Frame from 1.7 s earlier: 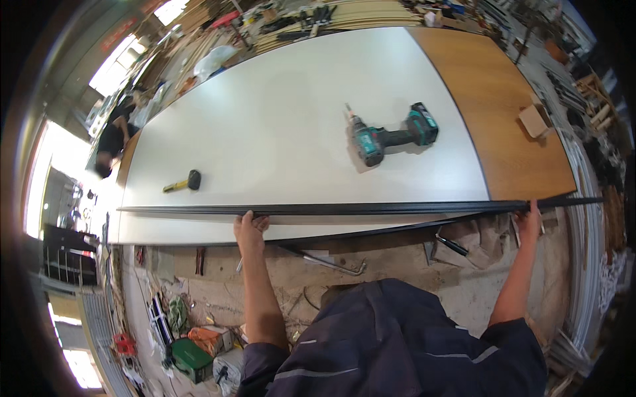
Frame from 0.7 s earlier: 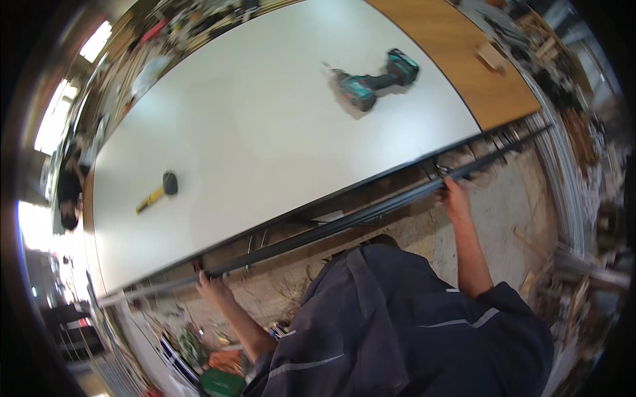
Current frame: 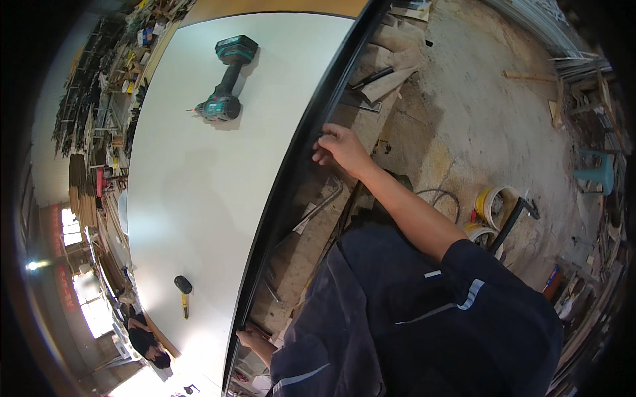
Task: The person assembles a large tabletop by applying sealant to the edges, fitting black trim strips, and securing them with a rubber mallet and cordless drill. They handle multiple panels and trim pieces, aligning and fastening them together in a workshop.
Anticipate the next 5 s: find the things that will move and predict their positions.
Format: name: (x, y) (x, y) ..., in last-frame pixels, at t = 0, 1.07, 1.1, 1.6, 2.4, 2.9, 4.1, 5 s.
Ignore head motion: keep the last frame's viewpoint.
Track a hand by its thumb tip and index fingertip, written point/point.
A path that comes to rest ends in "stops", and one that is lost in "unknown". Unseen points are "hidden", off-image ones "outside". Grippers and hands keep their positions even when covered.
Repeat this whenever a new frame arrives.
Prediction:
long black trim strip: (282, 194) (280, 196) (281, 196) (282, 197) (288, 192) (283, 192) (295, 153) (302, 156)
left hand: (239, 325)/(242, 323) (240, 322)/(236, 323) (240, 322)/(236, 321) (238, 324)/(237, 319) (244, 318)/(241, 316) (247, 296)/(255, 291) (279, 184)/(269, 153) (287, 182)/(266, 152)
right hand: (323, 136)/(320, 128) (323, 99)/(326, 104) (324, 98)/(327, 104) (325, 98)/(332, 107) (327, 99)/(339, 112) (327, 97)/(333, 101) (322, 76)/(327, 84) (336, 80)/(333, 88)

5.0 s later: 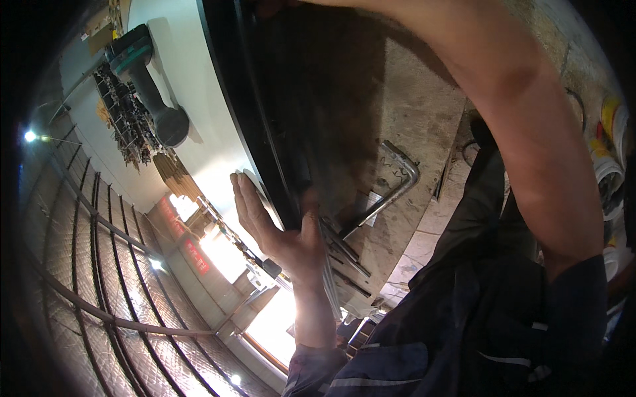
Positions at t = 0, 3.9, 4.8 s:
long black trim strip: (284, 189) (403, 187) (292, 210)
left hand: (310, 193)/(243, 180) (336, 292)/(343, 284) (332, 292)/(334, 291)
right hand: outside outside (229, 4)/outside

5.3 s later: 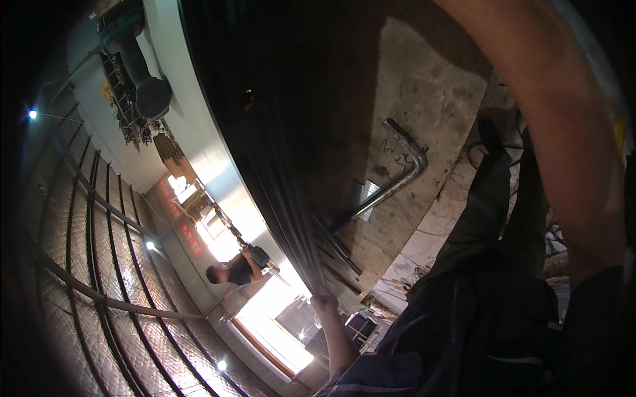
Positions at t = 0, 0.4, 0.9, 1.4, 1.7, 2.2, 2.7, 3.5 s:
long black trim strip: (283, 203) (289, 201) (287, 175) (346, 141) (367, 198) stops
teal and black cordless drill: (135, 62) (135, 62) (135, 62) (135, 62) (135, 62) (169, 35) (142, 25) (570, 316)
left hand: (320, 285)/(323, 287) (314, 289)/(317, 283) (289, 171)/(210, 149) (290, 154)/(222, 128) (316, 162)/(234, 121) (333, 127)/(229, 92) (303, 109)/(219, 102) (283, 129)/(184, 125)
right hand: outside outside outside outside (113, 73)/(102, 82) (167, 30)/(155, 53) (151, 11)/(115, 51) (567, 307)/(575, 297)

